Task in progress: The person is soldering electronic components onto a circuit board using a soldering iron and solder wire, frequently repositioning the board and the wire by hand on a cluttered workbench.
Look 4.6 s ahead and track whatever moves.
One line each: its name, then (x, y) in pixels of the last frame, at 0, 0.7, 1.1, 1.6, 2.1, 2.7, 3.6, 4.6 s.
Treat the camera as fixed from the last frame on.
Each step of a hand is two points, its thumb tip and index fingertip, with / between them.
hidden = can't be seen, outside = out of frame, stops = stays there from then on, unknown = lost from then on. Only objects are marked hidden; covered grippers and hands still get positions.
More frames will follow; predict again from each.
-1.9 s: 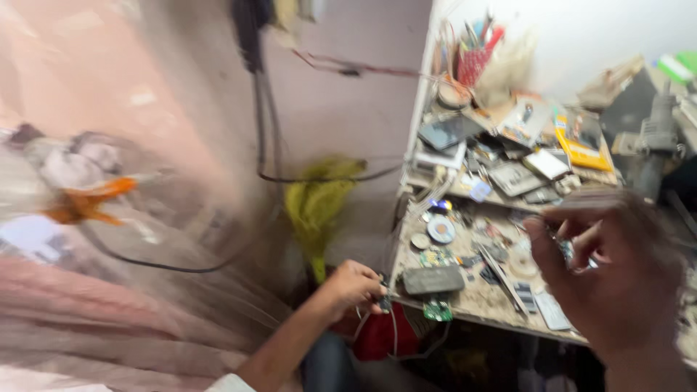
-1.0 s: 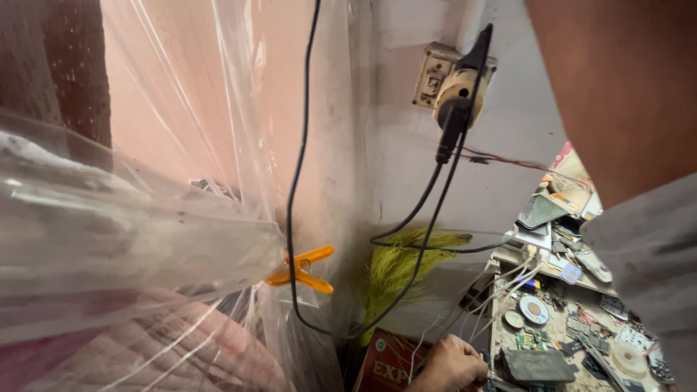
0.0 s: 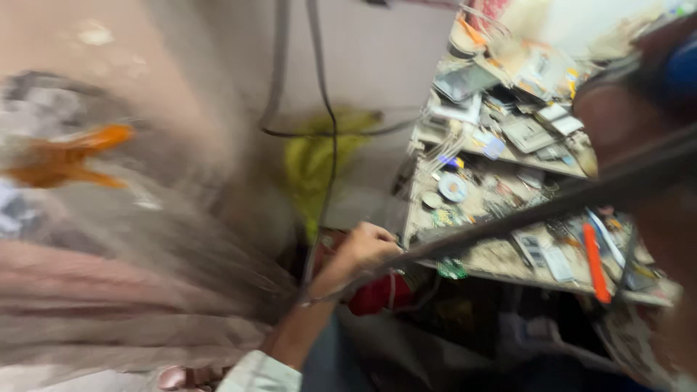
blue soldering iron: (675, 71) (514, 302) (527, 284) (500, 269) (496, 266) (492, 310) (465, 312) (466, 312)
small black circuit board: (397, 248) (392, 254) (377, 266) stops
left hand: (397, 251)/(397, 254) (390, 252)/(392, 254) (376, 265)/(377, 266) stops
right hand: (546, 141)/(584, 120) (489, 295)/(486, 278) (501, 270)/(511, 252) (480, 245)/(491, 230) (478, 244)/(488, 228) (462, 309)/(465, 288) (438, 313)/(440, 289) (440, 312)/(440, 290)

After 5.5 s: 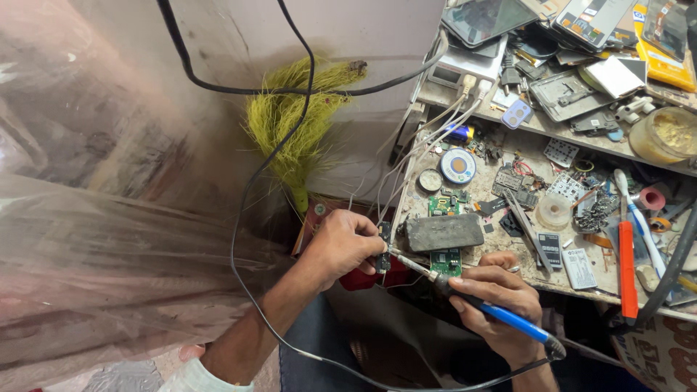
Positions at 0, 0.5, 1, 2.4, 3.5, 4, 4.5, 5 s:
blue soldering iron: (481, 306) (481, 304) (497, 303) (538, 276) (481, 307) (487, 308) (482, 306) (481, 304)
right hand: (450, 301)/(455, 280) (451, 300)/(454, 279) (464, 298)/(471, 276) (510, 254)/(523, 237) (449, 303)/(453, 282) stops

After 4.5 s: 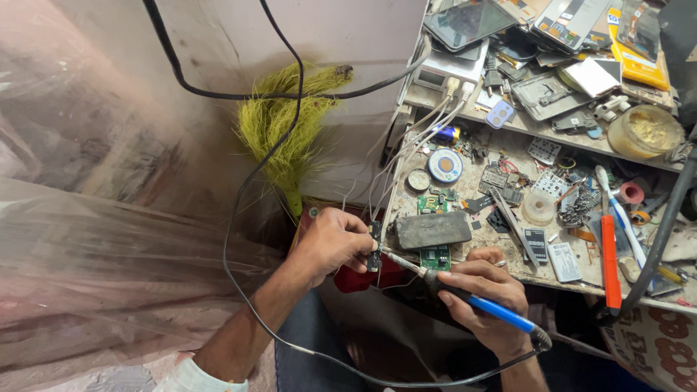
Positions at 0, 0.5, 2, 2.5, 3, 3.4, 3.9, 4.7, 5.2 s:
blue soldering iron: (470, 299) (470, 298) (630, 270) (694, 287) (580, 242) (521, 218) (534, 214) (540, 285) (525, 286)
small black circuit board: (374, 246) (374, 247) (375, 244) (374, 239) (403, 189) (412, 184) (410, 186) (392, 221) (391, 226)
orange-handled blade knife: (610, 257) (610, 257) (612, 240) (677, 237) (529, 199) (483, 190) (483, 192) (474, 258) (464, 261)
left hand: (372, 244)/(373, 247) (372, 243)/(374, 247) (374, 240)/(373, 243) (372, 235)/(369, 240) (401, 190)/(399, 189) (410, 186)/(409, 186) (410, 187)/(409, 187) (391, 217)/(390, 225) (389, 224)/(388, 230)
right hand: (441, 297)/(443, 274) (441, 297)/(443, 274) (611, 269)/(627, 257) (669, 274)/(687, 275) (549, 225)/(556, 219) (494, 209)/(500, 200) (497, 208)/(510, 195) (495, 285)/(518, 270) (482, 286)/(501, 272)

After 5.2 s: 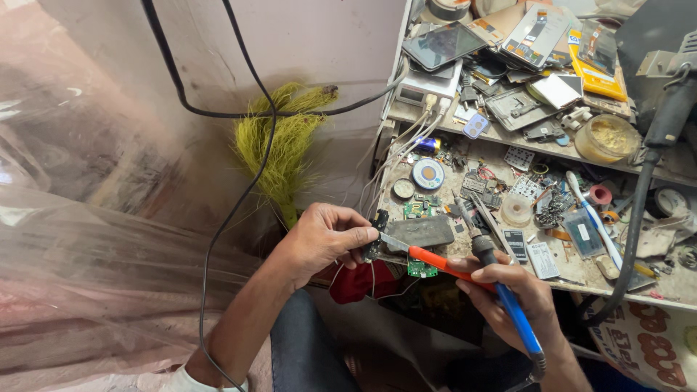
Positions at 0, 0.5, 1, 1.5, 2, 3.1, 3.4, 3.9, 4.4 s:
blue soldering iron: (501, 285) (591, 290) (587, 279) (523, 295) (519, 269) (483, 237) (493, 240) (465, 289) (451, 288)
small black circuit board: (376, 234) (360, 242) (361, 253) stops
orange-handled blade knife: (444, 265) (551, 245) (573, 235) (574, 249) stops
left hand: (374, 232)/(374, 238) (358, 240)/(361, 243) (358, 249)/(359, 255) stops
right hand: (463, 288)/(478, 273) (550, 269)/(578, 269) (573, 258)/(584, 260) (503, 298)/(523, 266) (499, 249)/(509, 233) (462, 222)/(475, 203) (474, 224)/(487, 210) (439, 280)/(441, 266) (423, 281)/(430, 263)

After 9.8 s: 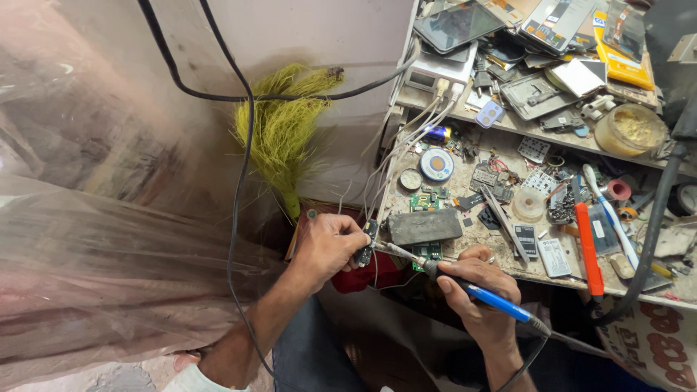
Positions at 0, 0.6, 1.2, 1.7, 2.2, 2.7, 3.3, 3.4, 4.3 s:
blue soldering iron: (468, 289) (476, 286) (552, 306) (550, 308) (567, 314) (484, 328) (480, 338) (482, 338) (609, 313)
small black circuit board: (366, 243) (366, 242) (368, 242) (367, 242) (365, 247) (401, 302) (412, 309) (413, 309) (499, 256)
left hand: (367, 235)/(364, 245) (365, 236)/(363, 244) (366, 235)/(364, 245) (366, 235)/(364, 244) (361, 245)/(363, 247) (393, 310)/(402, 295) (409, 323)/(415, 313) (411, 326)/(418, 314) (484, 287)/(486, 281)
right hand: (438, 279)/(444, 264) (448, 278)/(452, 262) (521, 298)/(524, 278) (520, 299)/(525, 281) (537, 303)/(537, 280) (447, 323)/(459, 293) (434, 326)/(455, 306) (434, 331)/(459, 310) (569, 295)/(590, 284)

